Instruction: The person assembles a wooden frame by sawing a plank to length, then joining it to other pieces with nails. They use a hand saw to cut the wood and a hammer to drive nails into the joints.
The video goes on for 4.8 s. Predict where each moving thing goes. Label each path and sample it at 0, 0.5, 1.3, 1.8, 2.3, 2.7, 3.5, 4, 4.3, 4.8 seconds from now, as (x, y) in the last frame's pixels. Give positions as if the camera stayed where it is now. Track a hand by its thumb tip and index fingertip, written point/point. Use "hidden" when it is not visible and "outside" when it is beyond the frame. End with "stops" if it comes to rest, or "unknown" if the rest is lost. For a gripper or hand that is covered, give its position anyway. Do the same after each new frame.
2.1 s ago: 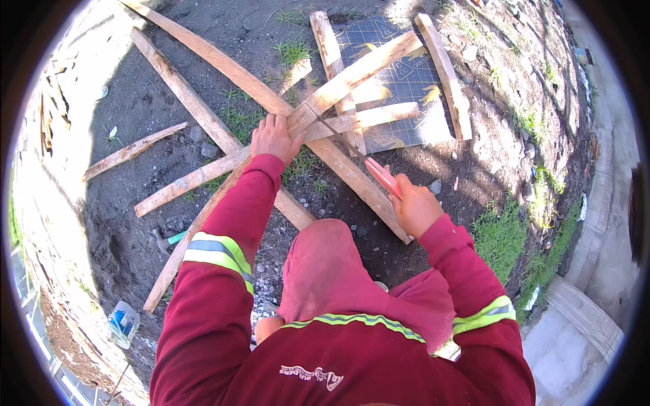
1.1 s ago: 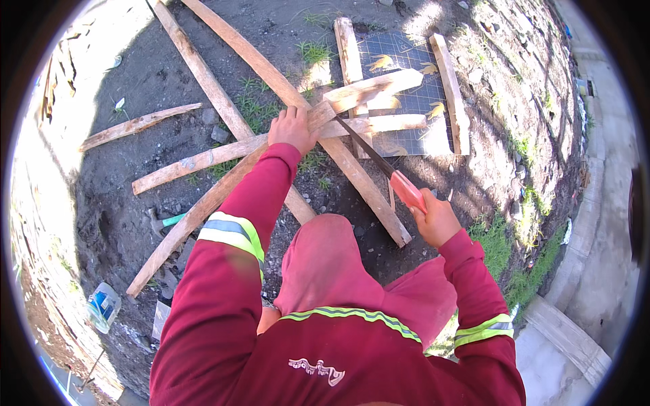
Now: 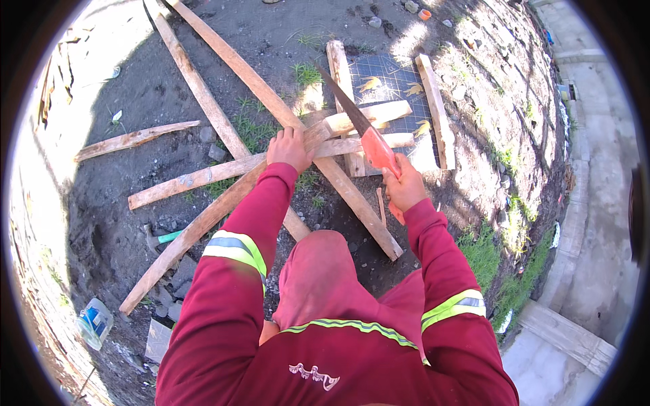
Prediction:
hand saw with orange handle: (364, 128) (496, 181) (500, 248) (497, 290) stops
short wooden plank piece: (371, 116) (371, 116) (369, 134) (357, 120) (415, 145) (506, 219) (504, 223) (511, 239) (521, 245) (510, 219)
long thick wooden plank: (211, 215) (208, 220) (193, 279) (229, 154) stops
pale medium-length wooden plank: (256, 162) (256, 162) (256, 162) (256, 162) (256, 162) (276, 160) (256, 82) stops
dark printed plywood panel with wooden battens: (390, 97) (390, 97) (390, 97) (390, 97) (390, 97) (390, 97) (392, 115) (380, 113) (401, 124) (423, 153)
left hand: (312, 151)/(297, 132) (312, 153)/(301, 133) (287, 188)/(256, 151) (330, 136)/(315, 105) (370, 170)/(365, 157) (361, 173)/(357, 137) (359, 164)/(360, 133) (340, 146)/(322, 136) (370, 149)/(354, 151) (363, 216)/(362, 192)
right hand: (385, 170)/(389, 158) (497, 227)/(504, 218) (368, 163)/(374, 135) (402, 219)/(407, 205) (456, 185)/(447, 175) (507, 208)/(505, 205) (507, 216)/(504, 215) (508, 229)/(505, 227) (513, 230)/(511, 228) (502, 196)/(502, 197)

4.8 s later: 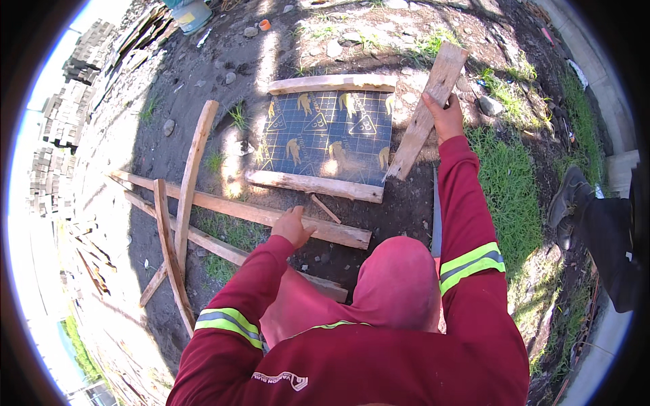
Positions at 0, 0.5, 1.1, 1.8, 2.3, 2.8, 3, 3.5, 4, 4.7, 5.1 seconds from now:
short wooden plank piece: (428, 112) (429, 123) (420, 122) (443, 175) (387, 227) (387, 227) (387, 227) (387, 227) (375, 229) (449, 219) (429, 148)
dark printed plywood panel with wooden battens: (325, 135) (326, 134) (326, 134) (326, 137) (325, 158) (325, 152) (318, 112) (323, 114) (344, 139) (318, 142) (313, 145)
left hand: (314, 229)/(302, 210) (326, 208)/(327, 176) (353, 186)/(357, 198) (317, 205)/(316, 174) (328, 221)/(325, 197) (328, 231)/(324, 209) (335, 205)/(330, 185) (275, 104)/(273, 46) (317, 126)/(304, 81) (301, 130)/(279, 98) (316, 132)/(294, 97)
right hand: (422, 93)/(435, 92) (432, 111)/(441, 104) (425, 110)/(438, 97) (441, 175)/(454, 161) (423, 203)/(425, 209) (378, 130)/(382, 140) (393, 105)/(392, 117) (383, 145)/(383, 141) (373, 244)/(385, 242) (443, 213)/(459, 194) (415, 155)/(418, 126)

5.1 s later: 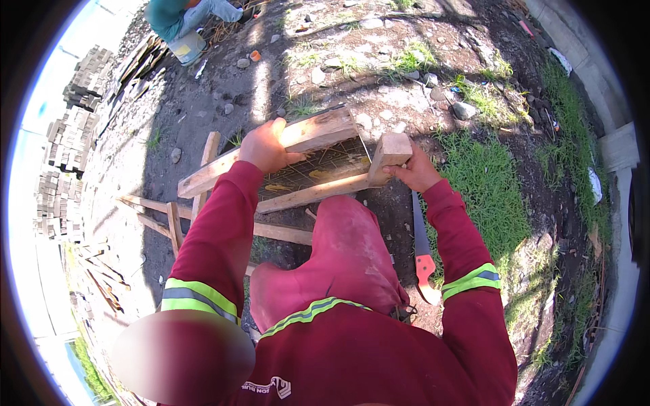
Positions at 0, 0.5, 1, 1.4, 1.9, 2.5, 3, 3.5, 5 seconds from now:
short wooden plank piece: (387, 160) (358, 160) (354, 156) (354, 153) (354, 151) (391, 152) (361, 160) (357, 163) (338, 167)
dark printed plywood panel with wooden battens: (300, 167) (293, 173) (296, 179) (286, 179) (288, 177) (280, 177) (291, 181) (294, 185) (284, 185)
left hand: (301, 157)/(281, 129) (329, 156)/(297, 105) (329, 162)/(308, 111) (327, 166)/(304, 119) (331, 152)/(304, 115) (342, 154)/(315, 120) (335, 156)/(314, 118) (332, 159)/(313, 127) (327, 162)/(306, 130)
right hand: (384, 167)/(386, 142) (357, 173)/(358, 148) (341, 177)/(353, 137) (331, 171)/(342, 126) (332, 163)/(354, 144) (375, 159)/(397, 136) (355, 166)/(357, 139) (347, 162)/(353, 137) (366, 171)/(356, 178)

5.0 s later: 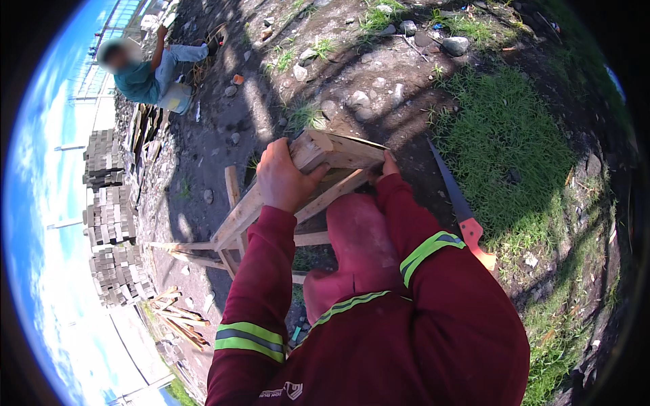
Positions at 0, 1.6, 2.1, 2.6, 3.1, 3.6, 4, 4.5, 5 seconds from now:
claw hammer with green handle: (297, 334) (297, 334) (297, 334) (297, 334) (316, 339) (282, 140) (345, 106) (470, 110) (461, 191)
short wooden plank piece: (352, 155) (384, 137) (399, 112) (392, 133) (374, 151) (359, 158) stops
dark printed plywood panel with wooden battens: (303, 195) (301, 187) (335, 140) (330, 157) (313, 181) (305, 190) (288, 204) (300, 201) (306, 195)
left hand: (323, 165)/(288, 145) (354, 144)/(312, 112) (317, 304)/(328, 304) (336, 309)/(342, 309) (344, 353)/(341, 353) (293, 230)/(276, 216) (319, 183)/(306, 162) (338, 164)/(298, 132) (336, 158)/(305, 134)
right hand: (384, 147)/(379, 156) (372, 104)/(358, 83) (406, 78)/(389, 53) (408, 108)/(391, 79) (379, 129)/(366, 98) (344, 149)/(334, 115) (342, 129)/(333, 101) (447, 84)/(446, 80) (443, 213)/(434, 206)

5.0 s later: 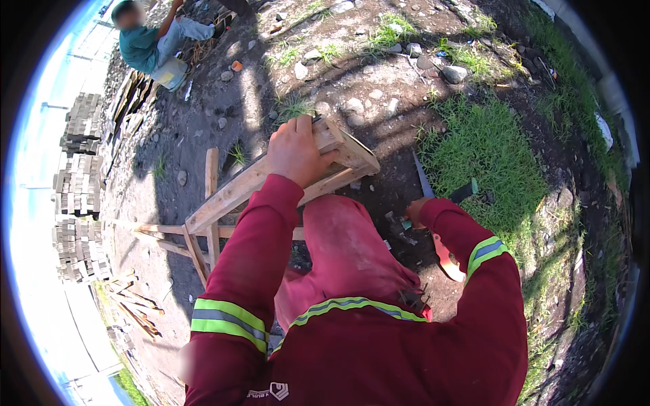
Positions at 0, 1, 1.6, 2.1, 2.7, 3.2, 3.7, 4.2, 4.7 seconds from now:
claw hammer with green handle: (437, 206) (421, 231) (412, 198) (413, 195) (391, 216) (405, 200) (405, 194) (398, 213) (404, 195)
short wooden plank piece: (354, 153) (345, 152) (343, 135) (341, 128) (341, 129) stops
dark printed plywood panel with wooden battens: (297, 183) (294, 165) (295, 150) (296, 143) (296, 144) (299, 148) (301, 153) stops
left hand: (332, 152)/(309, 123) (311, 146)/(296, 111) (314, 113)/(301, 82) (309, 98)/(302, 70) (308, 98)/(299, 67) (310, 102)/(297, 75) (299, 123)/(289, 92) (303, 121)/(291, 94) (307, 121)/(293, 93)
right hand: (418, 224)/(409, 218) (405, 238)/(401, 231) (389, 211)/(397, 204) (386, 214)/(396, 208) (375, 219)/(385, 212) (387, 219)/(396, 210) (381, 205)/(393, 200) (380, 220)/(389, 212) (383, 217)/(392, 209)

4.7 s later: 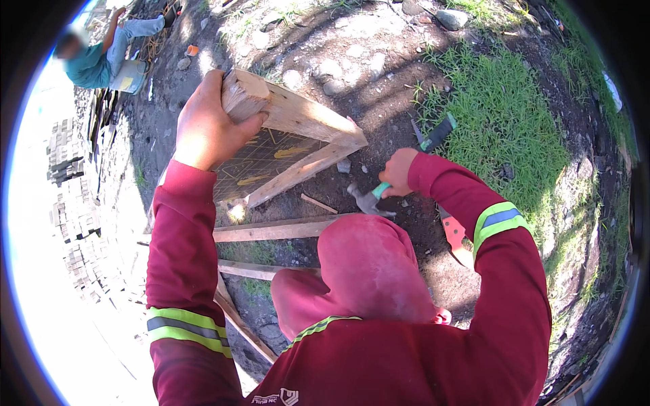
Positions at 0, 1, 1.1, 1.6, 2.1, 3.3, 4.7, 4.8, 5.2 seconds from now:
claw hammer with green handle: (404, 168) (392, 187) (393, 187) (440, 190) (411, 174) (412, 201) (324, 183) (322, 188) (343, 181)
short wooden plank piece: (311, 119) (329, 148) (329, 147) (311, 116) (303, 115) (324, 147) (322, 134) (324, 135) (326, 138)
dark printed plywood panel with wooden battens: (259, 160) (262, 189) (263, 189) (256, 157) (252, 158) (252, 183) (253, 170) (255, 173) (255, 176)
left hand: (258, 113)/(231, 81) (281, 175)/(250, 144) (280, 175)/(249, 143) (261, 110)/(229, 79) (264, 107)/(234, 76) (282, 164)/(249, 131) (273, 152)/(239, 119) (273, 153)/(239, 118) (276, 155)/(242, 123)
right hand: (382, 202)/(392, 189) (387, 152)/(382, 162) (391, 154)/(385, 164) (414, 208)/(426, 197) (386, 195)/(399, 180) (401, 199)/(409, 199) (314, 194)/(316, 179) (317, 194)/(318, 179) (331, 192)/(333, 178)

